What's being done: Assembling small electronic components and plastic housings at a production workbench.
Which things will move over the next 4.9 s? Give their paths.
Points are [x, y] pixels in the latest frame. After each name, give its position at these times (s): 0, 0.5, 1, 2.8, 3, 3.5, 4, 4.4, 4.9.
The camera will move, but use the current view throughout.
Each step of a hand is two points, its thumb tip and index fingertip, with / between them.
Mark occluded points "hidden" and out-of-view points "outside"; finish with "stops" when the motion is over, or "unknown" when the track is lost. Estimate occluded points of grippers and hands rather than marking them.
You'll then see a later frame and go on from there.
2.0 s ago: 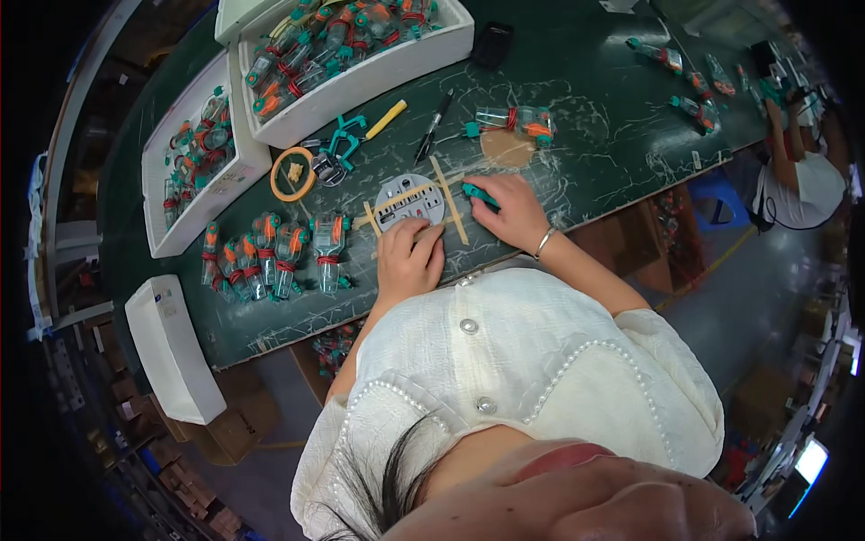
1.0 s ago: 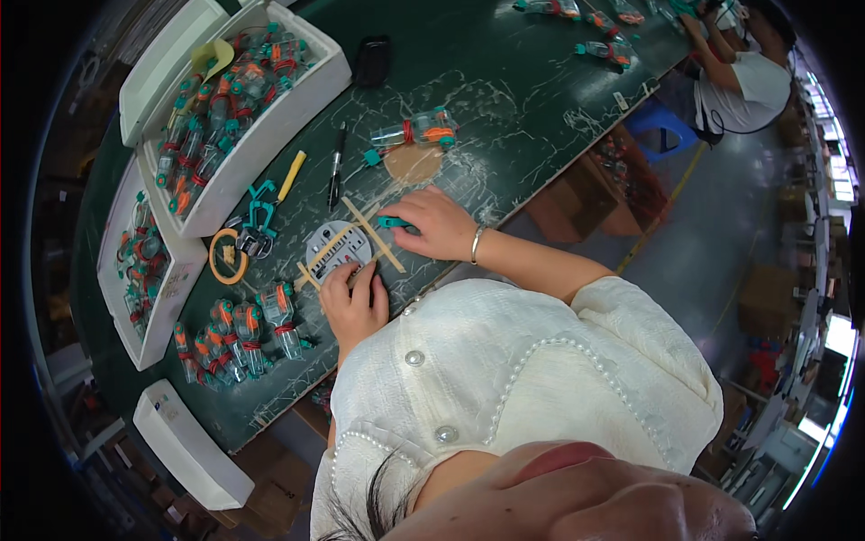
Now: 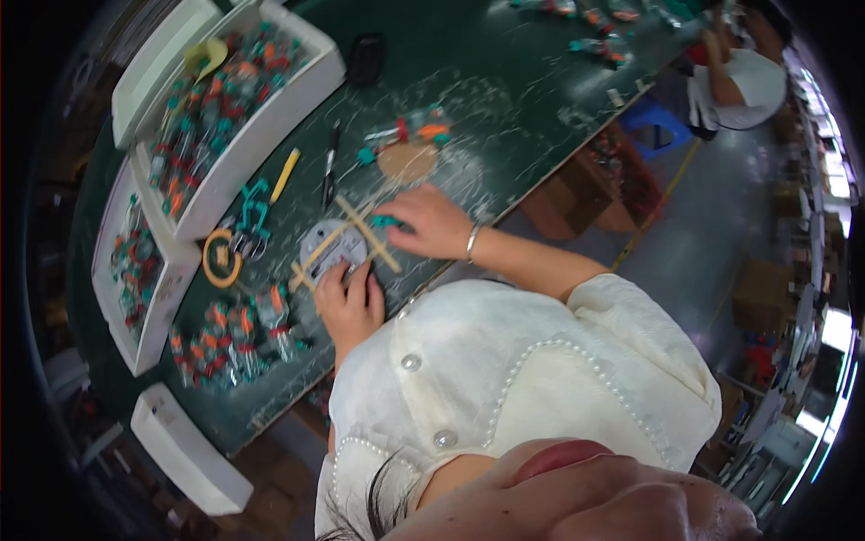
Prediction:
teal crank handle: [389, 222] [393, 222] [395, 220] [397, 219] [396, 220] [397, 221] [397, 221] [397, 221] [424, 209]
right hand: [395, 229]/[383, 210] [395, 231]/[383, 214] [396, 230]/[384, 213] [397, 228]/[385, 213] [397, 228]/[386, 213] [397, 229]/[384, 213] [397, 231]/[384, 213] [397, 228]/[384, 213] [412, 212]/[407, 200]

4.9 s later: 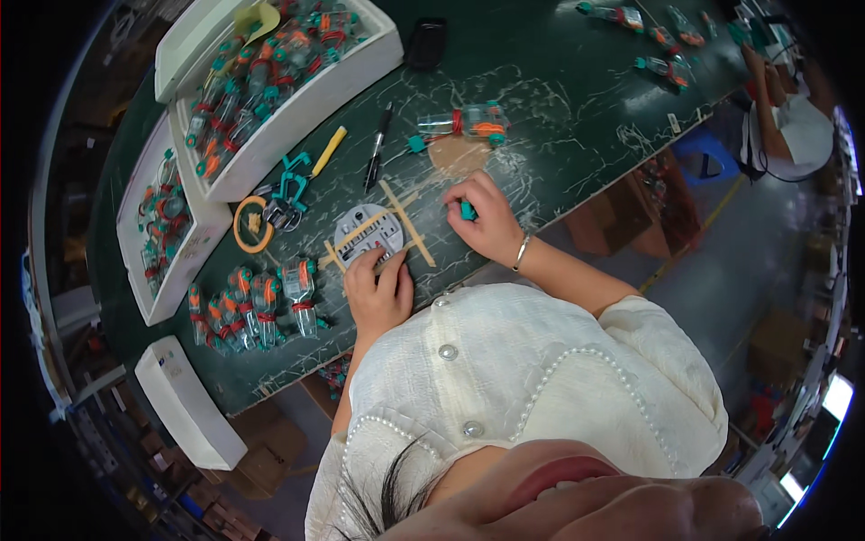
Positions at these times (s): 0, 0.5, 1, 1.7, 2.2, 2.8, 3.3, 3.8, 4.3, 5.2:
teal crank handle: [466, 210] [663, 43] [649, 24] [534, 75] [572, 143] [472, 239] [431, 241] [433, 261] [415, 228] [385, 246]
clear hand-crank generator with orange gears: [665, 70] [665, 70] [665, 70] [538, 145] [530, 135] [388, 232] [307, 298] [315, 302] [298, 318] [351, 292]
clear hand-crank generator with orange gears: [616, 16] [616, 16] [616, 16] [497, 108] [483, 116] stops
left hand: [401, 269]/[401, 254] [395, 274]/[397, 259] [393, 286]/[397, 266] [403, 271]/[403, 254] [404, 272]/[403, 256] [422, 252]/[414, 220] [359, 263]/[352, 239] [368, 288]/[340, 249] [341, 285]/[336, 259] [397, 292]/[335, 243]
right hand: [454, 210]/[450, 198] [651, 30]/[657, 18] [634, 13]/[634, 5] [513, 68]/[504, 51] [540, 143]/[567, 125] [446, 246]/[441, 197] [405, 265]/[404, 261] [412, 249]/[391, 267] [393, 253]/[385, 238] [362, 294]/[349, 226]

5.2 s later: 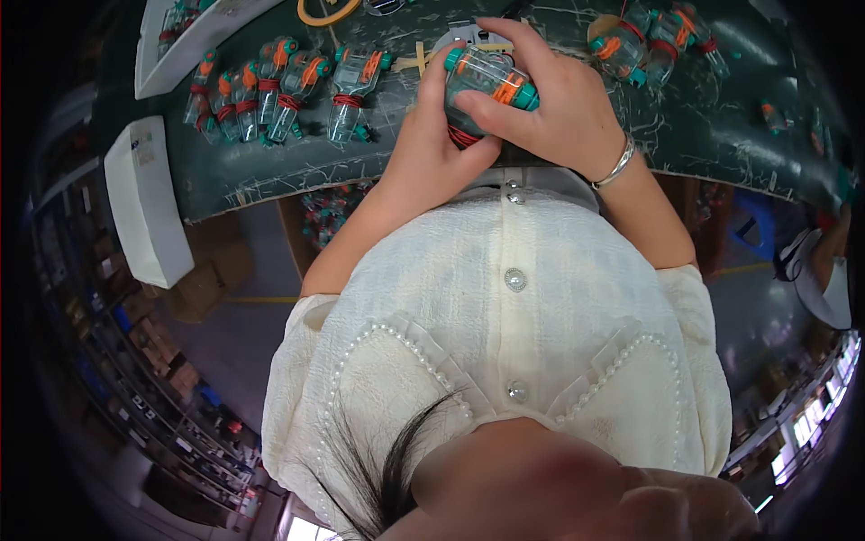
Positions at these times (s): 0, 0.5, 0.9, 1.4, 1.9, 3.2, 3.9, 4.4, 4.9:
teal crank handle: [509, 77] [486, 74] [515, 63] [530, 48] [652, 101] [591, 95] [535, 85] [516, 101] [546, 88]
clear hand-crank generator with orange gears: [484, 89] [434, 71] [451, 75] [445, 45] [226, 84] hidden hidden hidden hidden
clear hand-crank generator with orange gears: [623, 45] [623, 45] [623, 45] [623, 45] [623, 45] [454, 0] [423, 38] [429, 60] [449, 69]
left hand: [490, 134]/[453, 40] [466, 99]/[410, 43] [471, 105]/[415, 37] [475, 83]/[403, 14] [259, 74]/[224, 73] outside [464, 56]/[433, 31] [442, 79]/[441, 48] [474, 101]/[419, 36]
right hand: [463, 109]/[488, 30] [503, 109]/[512, 91] [524, 82]/[529, 63] [542, 77]/[527, 49] [674, 80]/[646, 75] [549, 94]/[550, 63] [499, 96]/[502, 84] [498, 103]/[496, 86] [495, 105]/[502, 49]

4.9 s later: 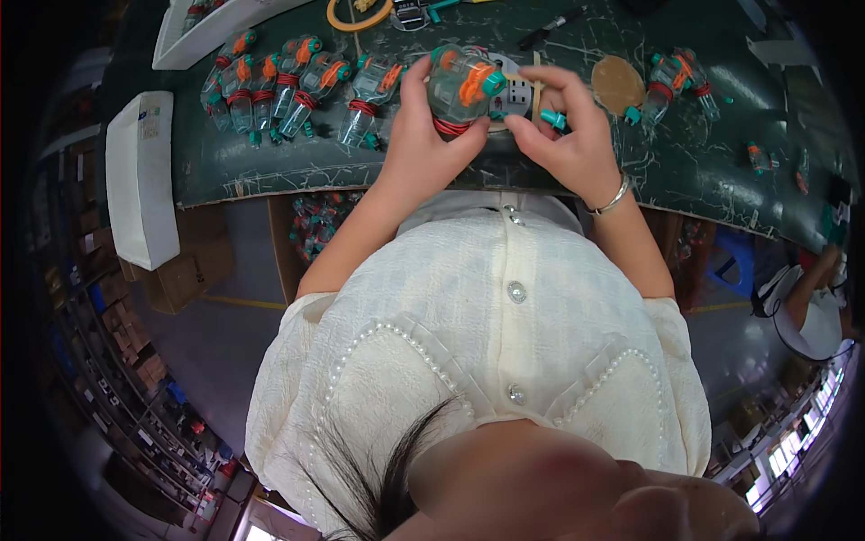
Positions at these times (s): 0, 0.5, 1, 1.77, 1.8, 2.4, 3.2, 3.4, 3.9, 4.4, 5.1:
teal crank handle: [553, 119] [555, 123] [508, 103] [531, 81] [541, 76] [565, 104] [626, 120] [637, 124] [661, 133] [604, 142] [564, 169]
clear hand-crank generator with orange gears: [461, 92] [510, 102] [466, 85] [478, 83] [481, 83] [512, 84] [522, 136] [516, 147] [259, 68] stops
clear hand-crank generator with orange gears: [662, 85] [662, 85] [662, 85] [662, 85] [662, 85] [662, 85] [662, 85] [662, 85] [664, 75] [616, 66] [478, 58]
left hand: [484, 123]/[443, 56] [503, 150]/[481, 54] [482, 119]/[436, 48] [479, 120]/[443, 46] [481, 118]/[444, 44] [507, 120]/[479, 34] [519, 182]/[507, 66] [511, 195]/[512, 76] [279, 83]/[241, 72] [500, 125]/[497, 81] [515, 89]/[489, 56]
right hand: [505, 129]/[517, 78] [489, 114]/[529, 38] [505, 132]/[519, 116] [546, 99]/[552, 82] [546, 91]/[552, 74] [540, 114]/[550, 81] [525, 184]/[506, 95] [519, 181]/[514, 100] [639, 105]/[652, 95] [628, 110]/[620, 107] [547, 131]/[502, 143]

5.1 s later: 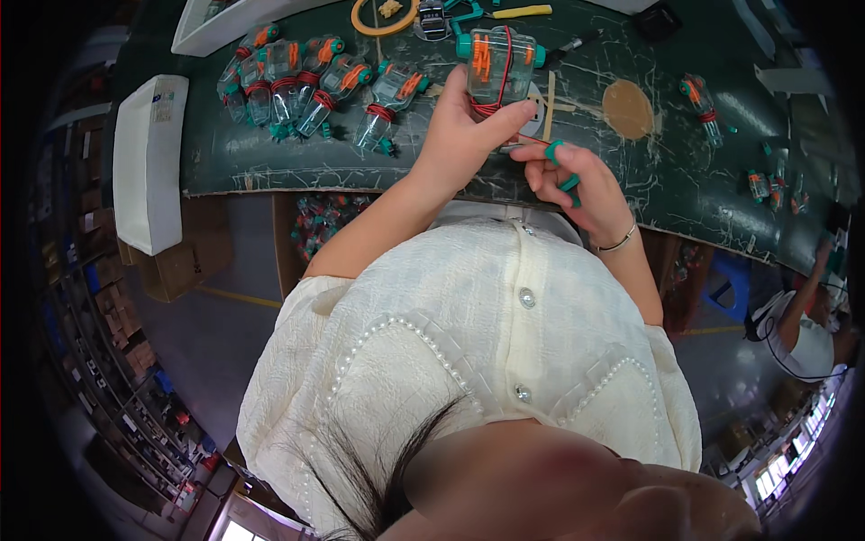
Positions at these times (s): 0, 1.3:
teal crank handle: [570, 187] [556, 139]
clear hand-crank generator with orange gears: [497, 74] [471, 94]
left hand: [530, 106]/[506, 72] [497, 124]/[450, 65]
right hand: [557, 148]/[513, 157] [520, 141]/[523, 113]

